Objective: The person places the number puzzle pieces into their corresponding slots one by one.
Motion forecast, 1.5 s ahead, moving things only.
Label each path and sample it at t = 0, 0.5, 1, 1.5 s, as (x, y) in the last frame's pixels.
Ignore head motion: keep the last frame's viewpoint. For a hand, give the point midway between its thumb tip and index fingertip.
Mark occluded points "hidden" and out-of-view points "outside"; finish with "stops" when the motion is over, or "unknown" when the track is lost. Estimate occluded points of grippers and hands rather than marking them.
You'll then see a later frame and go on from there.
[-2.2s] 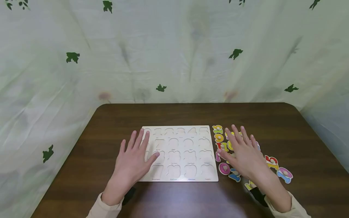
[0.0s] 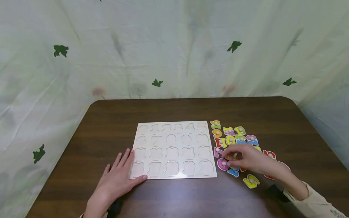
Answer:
pink number 0 puzzle piece: (222, 164) (222, 164) (215, 140) (180, 128)
right hand: (219, 162) (217, 166) (210, 141) (176, 129)

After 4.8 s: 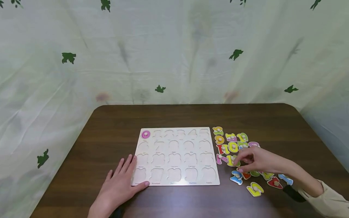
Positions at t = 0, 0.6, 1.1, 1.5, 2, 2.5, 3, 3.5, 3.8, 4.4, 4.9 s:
orange-red number 1 puzzle piece: (245, 174) (245, 174) (244, 170) (243, 169) (220, 152) (182, 135) (159, 133) (157, 135) stops
right hand: (231, 169) (241, 172) (239, 169) (238, 169) (216, 155) (178, 136) (154, 133) (151, 135) (151, 135) (157, 131) (187, 140)

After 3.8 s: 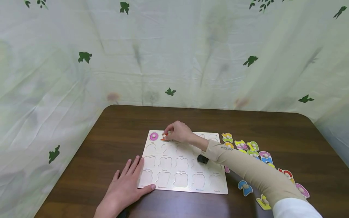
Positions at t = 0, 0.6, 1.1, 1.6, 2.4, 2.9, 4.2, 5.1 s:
blue number 2 puzzle piece: (245, 188) (245, 188) (245, 188) (245, 188) (242, 182) (217, 158) (176, 136) (176, 137)
right hand: (159, 137) (166, 133) (196, 145) (232, 176) (238, 182) (212, 159) (172, 137) (190, 136)

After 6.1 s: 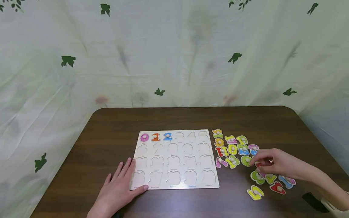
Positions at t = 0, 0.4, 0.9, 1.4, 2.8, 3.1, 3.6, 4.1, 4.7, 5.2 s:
green number 3 puzzle piece: (257, 177) (257, 177) (256, 177) (232, 159) (178, 136) stops
right hand: (249, 168) (252, 179) (250, 178) (227, 160) (174, 136) (173, 136) (174, 135) (200, 142) (246, 146) (264, 150)

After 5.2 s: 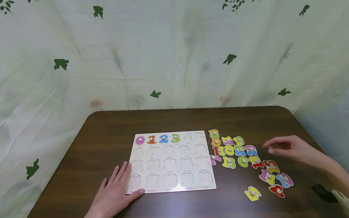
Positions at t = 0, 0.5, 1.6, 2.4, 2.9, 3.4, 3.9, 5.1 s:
red number 4 puzzle piece: (277, 191) (277, 191) (280, 194) (255, 174) (210, 142) (188, 138) stops
right hand: (261, 149) (271, 158) (275, 192) (250, 176) (204, 144) (182, 138) (185, 137) (250, 198)

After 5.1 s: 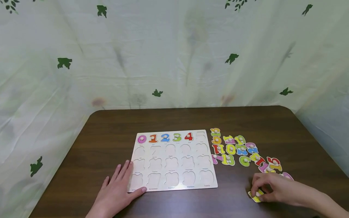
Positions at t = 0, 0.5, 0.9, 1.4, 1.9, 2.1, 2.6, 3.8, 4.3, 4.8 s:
yellow number 5 puzzle piece: (256, 195) (245, 177) (221, 150) (200, 136) stops
orange number 6 puzzle piece: (216, 140) (216, 140) (216, 140) (216, 140) (216, 140) (216, 140) (216, 140) (216, 140) (215, 140) (190, 139)
right hand: (250, 198) (240, 178) (217, 153) (195, 137) (195, 137) (195, 137) (207, 133) (218, 134) (210, 141) (185, 141)

